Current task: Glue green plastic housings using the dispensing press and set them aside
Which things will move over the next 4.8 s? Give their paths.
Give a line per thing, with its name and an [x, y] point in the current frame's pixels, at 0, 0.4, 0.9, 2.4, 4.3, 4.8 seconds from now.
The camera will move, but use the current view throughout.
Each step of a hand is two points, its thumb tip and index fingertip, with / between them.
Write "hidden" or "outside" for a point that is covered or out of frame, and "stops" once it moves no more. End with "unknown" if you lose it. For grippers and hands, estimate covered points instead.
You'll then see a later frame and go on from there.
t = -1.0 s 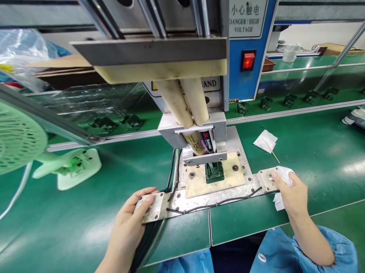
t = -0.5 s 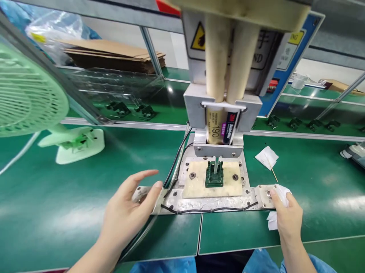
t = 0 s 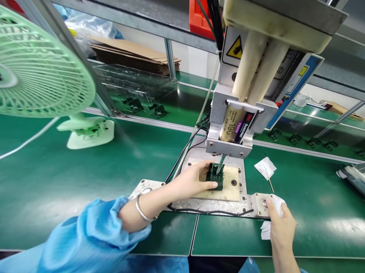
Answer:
green plastic housing: [214, 177] [208, 200] [209, 254] [220, 270] [186, 112] [196, 116]
green plastic housing: [158, 110] [158, 110] [158, 110] [158, 110] [158, 110] [170, 113]
crumpled white wiping tissue: [277, 205] [277, 206] [282, 242] outside hidden hidden
left hand: [219, 184]/[220, 167] [220, 185]/[213, 198] outside/[209, 224] outside/[219, 240] [192, 113]/[188, 107] [174, 115]/[172, 118]
right hand: [267, 198]/[270, 210] [268, 199]/[272, 213] [264, 233]/[271, 244] outside unknown

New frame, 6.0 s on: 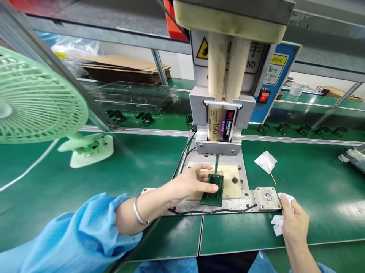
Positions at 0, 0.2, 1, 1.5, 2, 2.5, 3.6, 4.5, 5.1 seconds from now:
green plastic housing: [213, 190] [215, 176] [214, 179] stops
crumpled white wiping tissue: [286, 202] [286, 200] [276, 196] [278, 197] stops
left hand: [218, 188]/[214, 171] [220, 184]/[217, 163] [158, 189]/[158, 185] [158, 188]/[159, 186] [159, 187]/[159, 186] [159, 187]/[159, 186] [158, 189]/[159, 189] unknown
right hand: [281, 196]/[290, 216] [281, 195]/[290, 215] [268, 192]/[275, 205] [270, 192]/[278, 209] [270, 193]/[279, 210] [270, 193]/[279, 210] [271, 196]/[280, 206] [271, 193]/[282, 211] [271, 194]/[284, 211]

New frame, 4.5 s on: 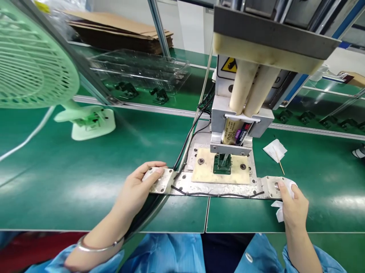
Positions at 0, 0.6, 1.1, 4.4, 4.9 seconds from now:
green plastic housing: [222, 163] [222, 163] [223, 163] hidden [191, 101]
green plastic housing: [160, 96] [160, 96] [160, 96] [160, 96] [161, 88]

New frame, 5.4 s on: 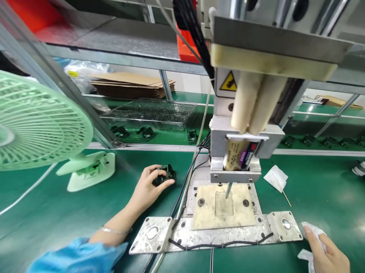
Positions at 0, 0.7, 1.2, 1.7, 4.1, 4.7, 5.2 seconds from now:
green plastic housing: [164, 175] [213, 230] [226, 199] stops
crumpled white wiping tissue: [314, 234] [315, 236] [314, 234] [303, 223] [294, 219] [291, 214] [298, 218]
left hand: [172, 179]/[166, 177] [221, 226]/[216, 208] [232, 210]/[226, 188] [170, 215]/[167, 203] [170, 149]/[169, 158] [171, 162]/[172, 170] [175, 162]/[173, 172]
right hand: [306, 232]/[312, 248] [307, 229]/[323, 257] [306, 227]/[317, 251] [294, 221]/[307, 240] [290, 213]/[282, 218] [287, 212]/[283, 211] [292, 215]/[289, 218]

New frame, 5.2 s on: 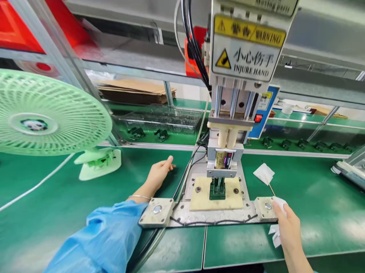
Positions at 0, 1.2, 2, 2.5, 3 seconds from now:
green plastic housing: [217, 189] [217, 189] [215, 226] [223, 264] [222, 259]
crumpled white wiping tissue: [279, 206] [280, 206] [292, 214] outside [267, 272]
left hand: [175, 157]/[173, 167] [207, 192]/[207, 170] [225, 235]/[223, 216] outside/[239, 241] outside/[222, 229]
right hand: [274, 202]/[273, 207] [274, 203]/[276, 213] [282, 211]/[288, 227] [244, 266]/outside outside/[255, 271]

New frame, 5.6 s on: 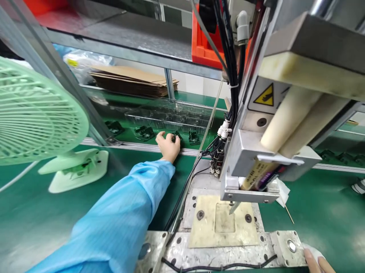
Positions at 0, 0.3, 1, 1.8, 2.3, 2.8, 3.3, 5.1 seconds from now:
green plastic housing: [173, 139] [167, 165] [155, 187] [229, 212] stops
crumpled white wiping tissue: hidden hidden [314, 259] [318, 253] [305, 239] [309, 239] [306, 241] [306, 242]
left hand: [177, 138]/[176, 139] [173, 163]/[168, 166] [163, 188]/[150, 173] [236, 228]/[229, 200] [165, 232]/[161, 220] [157, 231]/[156, 224] stops

